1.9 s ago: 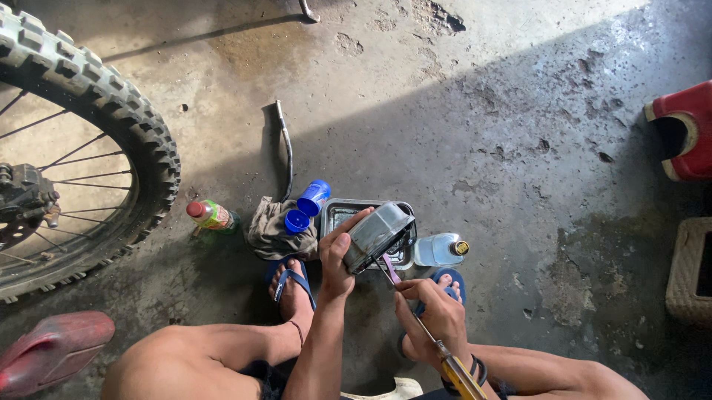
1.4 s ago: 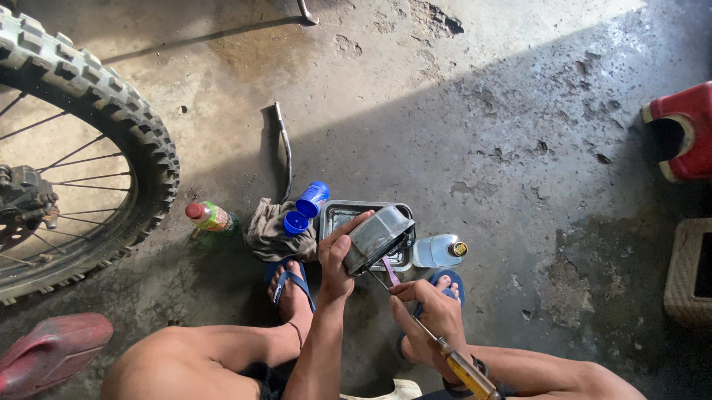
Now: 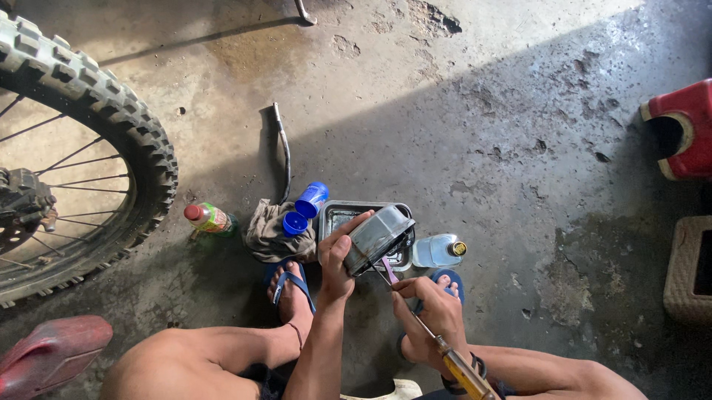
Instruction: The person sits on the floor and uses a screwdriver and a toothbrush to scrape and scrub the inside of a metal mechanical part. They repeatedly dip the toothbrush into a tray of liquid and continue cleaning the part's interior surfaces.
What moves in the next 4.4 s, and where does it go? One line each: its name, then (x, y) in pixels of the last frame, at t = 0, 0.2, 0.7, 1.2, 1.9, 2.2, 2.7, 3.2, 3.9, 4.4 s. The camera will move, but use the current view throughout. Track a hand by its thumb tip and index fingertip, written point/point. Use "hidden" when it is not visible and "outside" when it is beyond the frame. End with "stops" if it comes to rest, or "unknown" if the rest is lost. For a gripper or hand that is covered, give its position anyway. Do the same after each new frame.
gray metal engine cover: (378, 239) (378, 239) (377, 239) (377, 239) (376, 236) (375, 236) (368, 236) (363, 227) (368, 246) (369, 249)
yellow-handled screwdriver: (441, 344) (442, 339) (439, 341) (458, 332) (453, 321) (443, 316) (457, 314) (502, 310) (476, 323) (473, 315)
left hand: (347, 238)/(368, 216) (346, 238)/(367, 217) (344, 236)/(366, 217) (348, 236)/(368, 216) (347, 224)/(364, 211) (345, 223)/(362, 211) (327, 216)/(354, 214) (319, 234)/(347, 196) (352, 257)/(366, 204) (354, 260)/(371, 207)
right hand: (395, 295)/(398, 300) (397, 295)/(400, 300) (393, 297)/(397, 303) (415, 290)/(419, 294) (415, 281)/(419, 287) (408, 278)/(413, 284) (417, 277)/(419, 283) (453, 275)/(453, 280) (428, 288)/(433, 300) (423, 288)/(430, 296)

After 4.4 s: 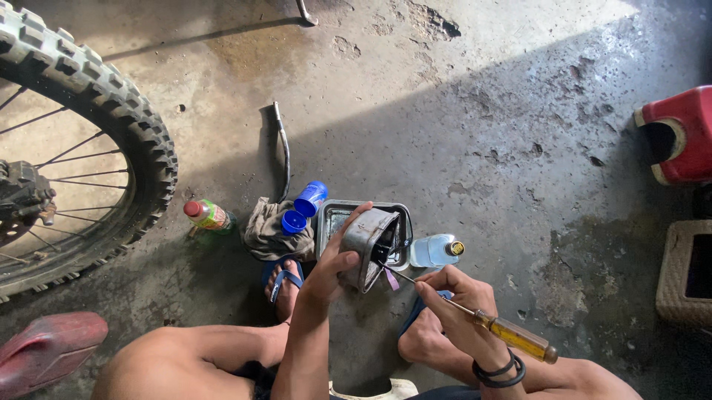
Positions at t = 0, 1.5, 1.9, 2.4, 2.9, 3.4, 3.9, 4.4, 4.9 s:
yellow-handled screwdriver: (471, 313) (473, 322) (478, 322) (468, 326) (463, 330) (458, 329) (460, 330) (464, 334) (457, 326)
left hand: (355, 257)/(371, 206) (347, 273)/(373, 210) (343, 272)/(369, 208) (342, 270)/(370, 210) (348, 272)/(376, 209) (343, 273)/(372, 209) (343, 272)/(371, 207) stops
right hand: (422, 286)/(429, 294) (417, 292)/(427, 303) (422, 294)/(430, 300) (415, 295)/(420, 303) (411, 294)/(419, 303) (410, 293)/(415, 300) (411, 294)/(418, 304) (414, 297)/(419, 305) (408, 290)/(413, 299)

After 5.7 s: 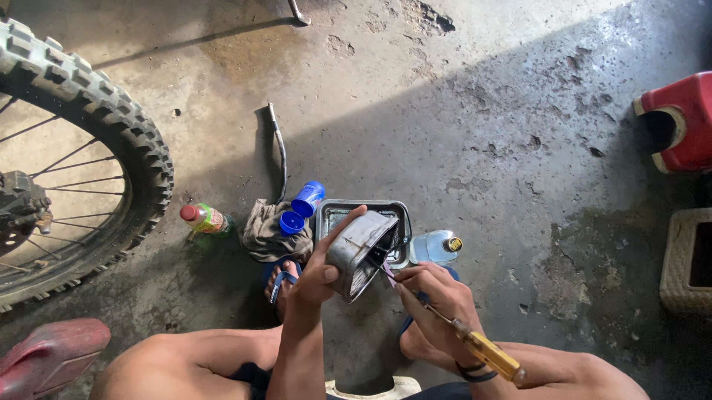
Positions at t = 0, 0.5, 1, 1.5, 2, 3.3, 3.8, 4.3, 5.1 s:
gray metal engine cover: (360, 251) (360, 251) (359, 251) (360, 251) (362, 253) (361, 252) (360, 251) (357, 191) (349, 216)
yellow-handled screwdriver: (449, 321) (451, 324) (456, 324) (457, 324) (457, 326) (466, 325) (461, 322) (409, 259) (396, 272)
left hand: (334, 272)/(364, 209) (329, 272)/(362, 208) (329, 272)/(362, 207) (329, 277)/(362, 208) (332, 278)/(363, 209) (330, 278)/(363, 208) (330, 276)/(363, 208) (326, 186)/(354, 154) (331, 214)/(348, 183)
right hand: (399, 286)/(402, 294) (400, 288)/(401, 293) (405, 287)/(407, 295) (405, 287)/(413, 297) (403, 288)/(409, 294) (409, 292)/(415, 300) (406, 289)/(413, 297) (376, 227)/(383, 231) (369, 242)/(370, 249)

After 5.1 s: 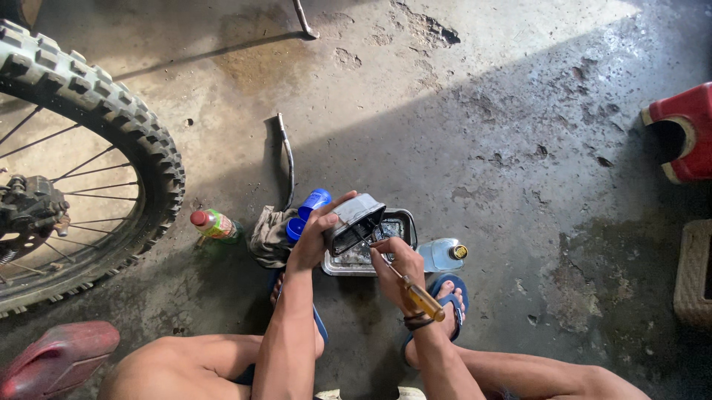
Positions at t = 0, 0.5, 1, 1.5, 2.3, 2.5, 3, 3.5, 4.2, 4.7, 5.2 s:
yellow-handled screwdriver: (402, 279) (401, 278) (402, 279) (408, 284) (402, 286) (406, 282) (402, 284) (404, 284) (414, 286) (414, 291) (413, 292)
left hand: (337, 221)/(354, 191) (333, 218)/(351, 192) (332, 220)/(349, 193) (330, 218)/(348, 190) (326, 218)/(344, 191) (326, 220)/(344, 192) (333, 217)/(348, 190) (325, 216)/(342, 188) (318, 222)/(340, 194) (320, 216)/(344, 193) (321, 216)/(343, 193)
right hand: (375, 250)/(376, 256) (373, 250)/(376, 257) (373, 253)/(377, 259) (380, 254)/(383, 261) (371, 256)/(375, 266) (375, 255)/(377, 262) (373, 256)/(376, 263) (375, 255)/(378, 262) (368, 261)/(369, 270) stops

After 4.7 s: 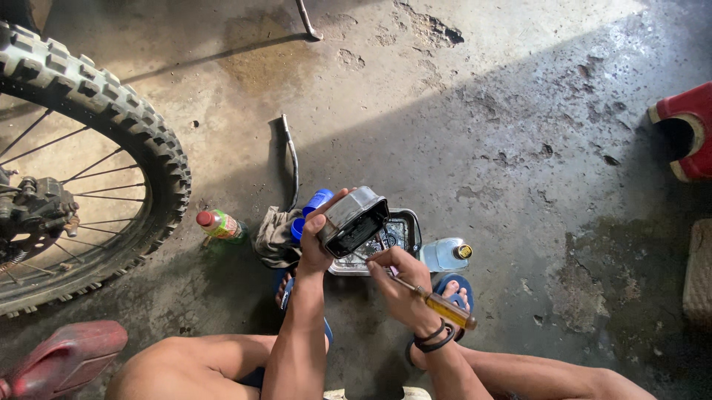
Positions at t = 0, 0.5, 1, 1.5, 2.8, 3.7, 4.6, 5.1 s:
yellow-handled screwdriver: (417, 290) (417, 291) (413, 294) (411, 294) (413, 296) (419, 286) (419, 285) (432, 273)
right hand: (372, 265)/(375, 271) (370, 264)/(372, 268) (371, 265)/(372, 269) (370, 264)/(374, 268) (376, 261)/(378, 268) (385, 254)/(389, 263) (384, 254)/(386, 261) (392, 249)/(393, 254)

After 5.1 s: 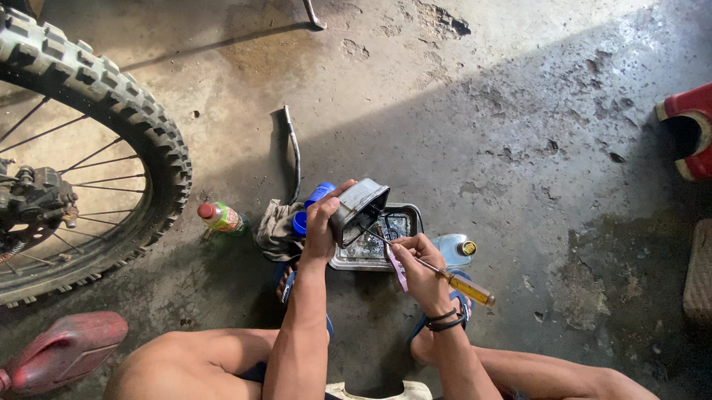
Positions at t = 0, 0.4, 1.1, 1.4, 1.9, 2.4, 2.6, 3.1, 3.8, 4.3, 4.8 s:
yellow-handled screwdriver: (436, 271) (423, 281) stops
right hand: (397, 246)/(397, 251) (386, 250)/(387, 256) (387, 251)/(390, 259) (389, 249)/(392, 257) (383, 252)/(386, 259) (386, 251)/(391, 260) (385, 252)/(391, 262) (388, 251)/(392, 258) (386, 252)/(390, 259) (382, 254)/(385, 261) (379, 255)/(382, 261)

